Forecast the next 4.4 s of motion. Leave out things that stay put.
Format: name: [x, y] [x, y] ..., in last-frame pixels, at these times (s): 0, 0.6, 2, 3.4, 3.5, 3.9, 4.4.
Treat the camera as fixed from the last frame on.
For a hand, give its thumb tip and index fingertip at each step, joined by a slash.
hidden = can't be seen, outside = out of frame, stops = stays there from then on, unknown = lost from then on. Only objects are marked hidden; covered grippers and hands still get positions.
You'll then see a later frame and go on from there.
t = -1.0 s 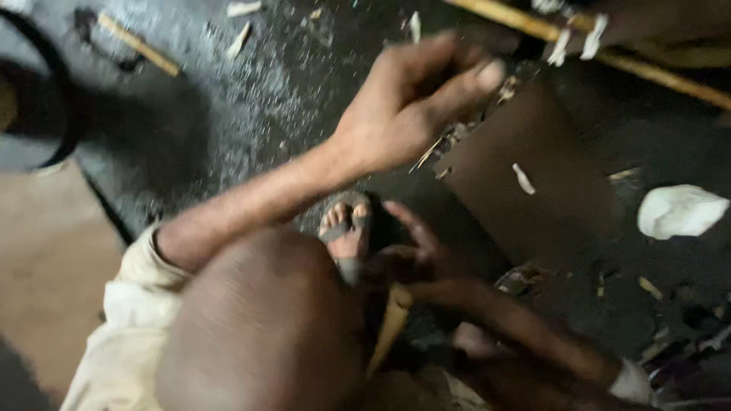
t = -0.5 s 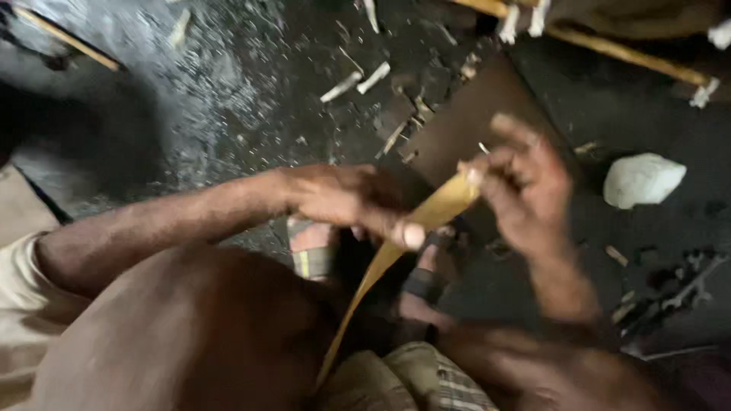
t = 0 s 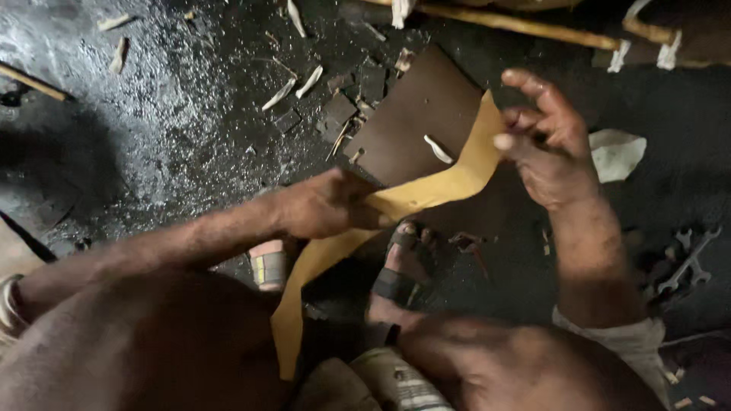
long tan strip: [371, 212] [394, 166] [408, 210] [348, 168] [340, 165] [183, 204] [369, 195]
left hand: [378, 219]/[387, 199] [357, 171]/[345, 179] [387, 146]/[409, 97] [260, 149]/[253, 159] [258, 150]/[237, 157] [114, 202]/[106, 185] [126, 239]/[143, 239]
right hand: [504, 136]/[509, 81] [530, 138]/[554, 102] [499, 188]/[551, 143] [432, 181]/[481, 127] [419, 173]/[487, 124] [322, 202]/[335, 131] [485, 171]/[526, 145]

